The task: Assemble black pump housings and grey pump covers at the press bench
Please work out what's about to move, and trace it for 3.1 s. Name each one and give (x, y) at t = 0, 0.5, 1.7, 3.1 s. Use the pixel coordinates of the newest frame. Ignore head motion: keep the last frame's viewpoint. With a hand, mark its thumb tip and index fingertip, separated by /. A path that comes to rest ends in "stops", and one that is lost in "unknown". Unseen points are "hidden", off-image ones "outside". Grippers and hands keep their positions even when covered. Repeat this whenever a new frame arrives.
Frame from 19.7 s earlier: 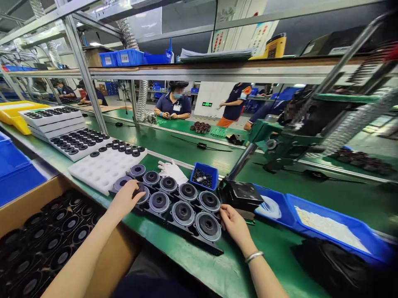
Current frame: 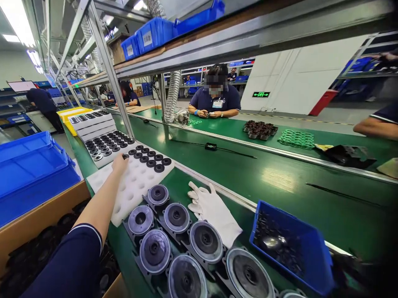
black round rotor: (125, 156) (126, 154) (144, 211) (136, 212)
left hand: (129, 157)/(125, 155) (128, 155)/(123, 152) (135, 197)/(147, 204) (123, 201)/(123, 194)
right hand: (204, 190)/(192, 189) (203, 189)/(191, 186) (181, 227)/(177, 216) outside

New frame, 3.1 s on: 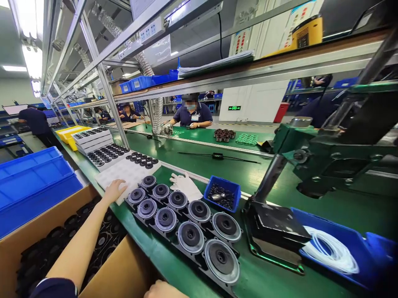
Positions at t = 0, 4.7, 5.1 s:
left hand: (127, 186)/(126, 183) outside unknown

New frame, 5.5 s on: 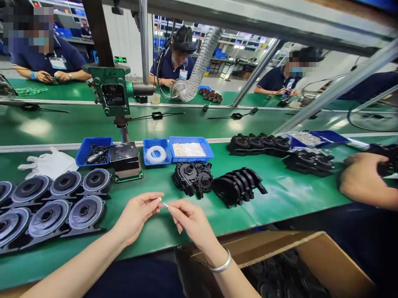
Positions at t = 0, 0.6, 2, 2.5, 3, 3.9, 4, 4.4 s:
thin white shaft: (165, 204) (166, 200) (165, 202) (163, 200) (163, 198) (172, 193) (179, 185) (161, 197)
small white washer: (160, 199) (164, 195) (161, 199) (160, 197) (162, 197) (174, 188) (180, 181) (159, 195)
black pump housing: (185, 175) (185, 175) (185, 175) (185, 175) (185, 175) (159, 200) stops
left hand: (163, 201)/(163, 195) (165, 195)/(164, 198) (162, 201)/(162, 198) (161, 192)/(163, 197) (163, 196)/(162, 198) (161, 194)/(158, 188) (159, 193)/(155, 188) (158, 197)/(155, 184)
right hand: (169, 207)/(167, 212) (168, 201)/(168, 210) (168, 205)/(165, 210) (165, 201)/(164, 210) (166, 199)/(164, 209) (176, 191)/(173, 197) (178, 187)/(176, 191) (162, 198)/(162, 205)

